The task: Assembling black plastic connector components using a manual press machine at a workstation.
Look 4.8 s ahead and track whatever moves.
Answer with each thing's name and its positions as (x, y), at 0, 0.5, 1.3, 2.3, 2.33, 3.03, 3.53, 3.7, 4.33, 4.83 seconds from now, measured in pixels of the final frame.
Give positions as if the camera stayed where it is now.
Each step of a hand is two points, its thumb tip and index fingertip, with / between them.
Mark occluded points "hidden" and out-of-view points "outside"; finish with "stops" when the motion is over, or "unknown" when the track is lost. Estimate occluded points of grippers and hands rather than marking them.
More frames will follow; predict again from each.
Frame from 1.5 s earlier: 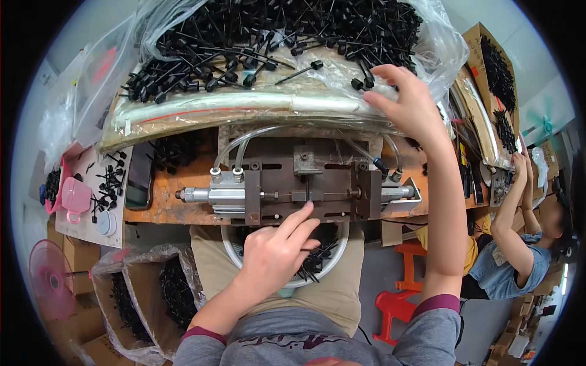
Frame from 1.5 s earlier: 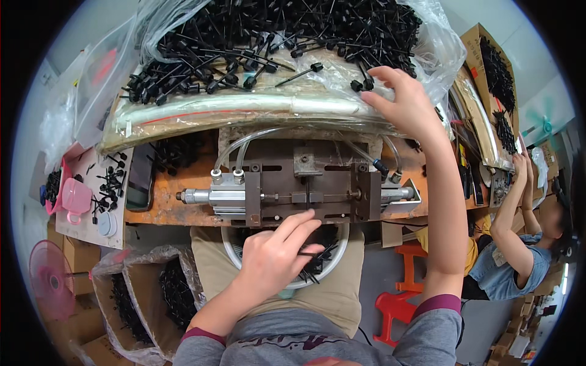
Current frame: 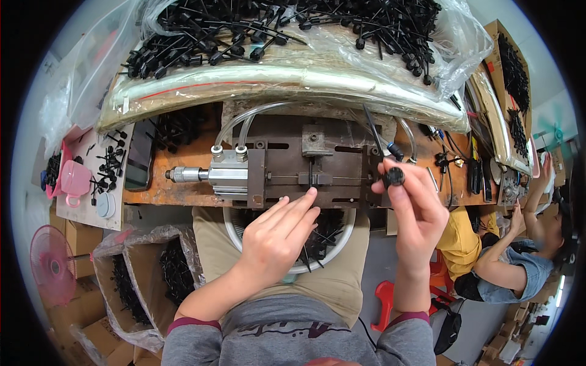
black plastic connector pin: (376, 139) (360, 189) (315, 175) hidden hidden hidden hidden hidden hidden hidden
black plastic connector pin: (395, 177) (385, 217) (367, 232) (316, 173) (317, 172) hidden hidden hidden hidden hidden
bunch of black plastic connector pins: hidden hidden hidden hidden hidden (255, 37) (262, 35) (289, 43) (328, 51) (328, 51)
left hand: (311, 227)/(315, 211) (311, 221)/(313, 208) (312, 232)/(316, 216) (299, 278)/(306, 265) (298, 281)/(305, 268) (314, 285)/(324, 254) (308, 285)/(321, 249) (311, 283)/(322, 246) (312, 280)/(324, 247) (303, 280)/(309, 249)
right hand: (391, 185)/(387, 161) (377, 227)/(371, 206) (355, 238)/(360, 224) (322, 227)/(321, 213) (321, 226)/(319, 212) (278, 67)/(278, 23) (254, 53)/(260, 28) (298, 50)/(294, 33) (298, 20)/(283, 11) (285, 30)/(277, 26)

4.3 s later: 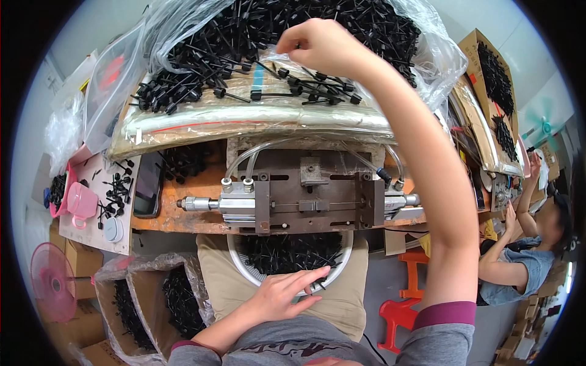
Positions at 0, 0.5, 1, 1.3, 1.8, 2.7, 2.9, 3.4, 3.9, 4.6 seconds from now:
black plastic connector pin: (267, 95) (267, 95) (267, 95) (273, 93) (322, 226) (320, 260) (320, 261) (323, 262) (313, 210) (313, 196)
left hand: (316, 299)/(325, 267) (307, 299)/(312, 269) (267, 165)/(275, 142) (260, 100)/(260, 87) (308, 277)/(314, 255) (304, 292)/(309, 279) (306, 291)/(310, 278) (307, 294)/(312, 280) (313, 258)/(313, 244) (310, 242)/(314, 231)
right hand: (292, 59)/(279, 51) (280, 67)/(274, 64) (291, 32)/(286, 27) (347, 113)/(343, 113) (338, 209)/(327, 207) (330, 232)/(321, 236) (329, 236)/(319, 240) (327, 240)/(320, 244) (346, 236)/(345, 221) (323, 99)/(337, 75)

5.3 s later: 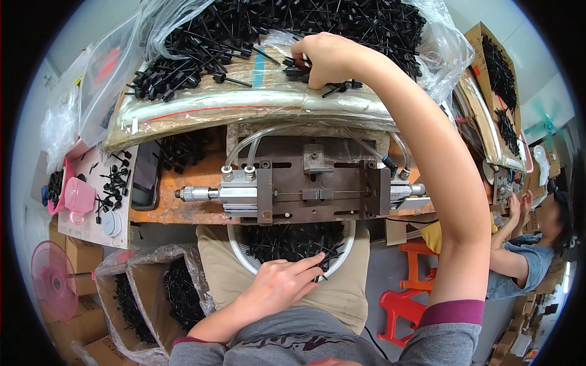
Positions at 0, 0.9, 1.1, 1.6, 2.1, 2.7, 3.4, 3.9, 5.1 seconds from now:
bunch of black plastic connector pins: (300, 70) (384, 16) (390, 43) (345, 215) (359, 225) (387, 225) (373, 241) (357, 233) (373, 238)
black plastic connector pin: hidden hidden hidden hidden (323, 244) (317, 185) (319, 202) hidden hidden
left hand: (315, 286)/(317, 274) (305, 285)/(306, 272) (318, 285)/(317, 267) (327, 260)/(315, 222) (319, 272)/(320, 252) (314, 234)/(319, 220) (345, 287)/(338, 260) (337, 280)/(336, 252) (329, 285)/(338, 265)
right hand: (320, 84)/(308, 66) (361, 17)/(359, 17) (375, 31)/(381, 39) (333, 221)/(339, 204) (349, 236)/(350, 225) (384, 217)/(382, 213) (356, 239)/(362, 228) (344, 246)/(347, 226) (368, 232)/(361, 217)

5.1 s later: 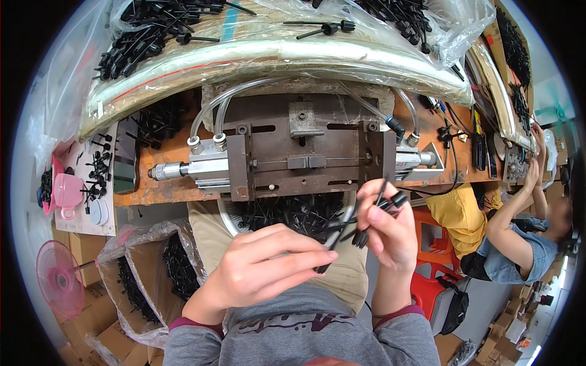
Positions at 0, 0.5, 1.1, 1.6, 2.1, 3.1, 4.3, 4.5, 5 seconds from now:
bunch of black plastic connector pins: (374, 216) (384, 212) (364, 209) (391, 208) (377, 213) hidden hidden hidden hidden
black plastic connector pin: (331, 249) (308, 152) (308, 179) hidden hidden hidden hidden hidden hidden
black plastic connector pin: hidden hidden (323, 237) (307, 153) (307, 171) hidden hidden hidden hidden
black plastic connector pin: hidden hidden hidden hidden hidden (389, 233) (343, 229) (319, 232) (317, 240)
left hand: (320, 273)/(329, 252) (307, 211)/(310, 193) (326, 258)/(340, 237) (307, 212)/(309, 196) (329, 244)/(327, 216) (306, 211)/(305, 196) (282, 230)/(292, 204) (282, 228)/(289, 202) (285, 235)/(285, 213)
right hand: (368, 210)/(360, 191) (378, 210)/(381, 202) (342, 216)/(344, 205) (382, 217)/(391, 200) (356, 228)/(360, 217) (387, 232)/(401, 220) (349, 226)/(336, 214) (338, 233)/(333, 230) (335, 246)/(332, 239)

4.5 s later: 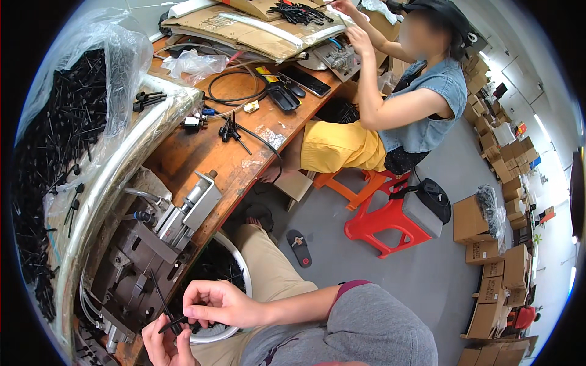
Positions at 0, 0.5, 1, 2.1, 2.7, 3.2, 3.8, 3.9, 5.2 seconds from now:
black plastic connector pin: (165, 305) (168, 310) (171, 310) (171, 317) (167, 325) (162, 327) (153, 304) (150, 304) (141, 274)
black plastic connector pin: (177, 322) (179, 329) (184, 329) (201, 323) (201, 330) (190, 336) (204, 313) (200, 308) (187, 289)
left hand: (177, 329)/(158, 315) (183, 331)/(167, 320) (185, 334)/(169, 322) (188, 342)/(165, 327) (185, 345)/(161, 333) (182, 351)/(158, 337) (184, 324)/(162, 319) (181, 321)/(160, 315) (177, 304)/(164, 298)
right hand: (188, 313)/(188, 311) (195, 321)/(191, 317) (194, 319)/(195, 317) (205, 332)/(187, 314) (207, 338)/(186, 317) (215, 342)/(189, 328) (215, 338)/(201, 324) (214, 336)/(202, 321) (205, 317)/(192, 307)

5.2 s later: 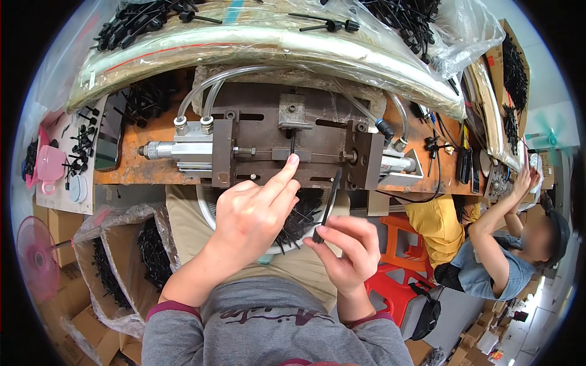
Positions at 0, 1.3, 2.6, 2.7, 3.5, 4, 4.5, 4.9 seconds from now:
left hand: (289, 202)/(289, 187) (234, 212)/(229, 199) (188, 189)/(182, 177) (193, 189)/(186, 185) (193, 192)/(184, 190) (200, 199)/(189, 180) stops
right hand: (304, 241)/(319, 227) (273, 236)/(275, 222) (248, 222)/(242, 186) (250, 220)/(245, 184) (247, 218)/(242, 186) (273, 244)/(278, 230) (483, 349)/(465, 341) (346, 31)/(336, 18)

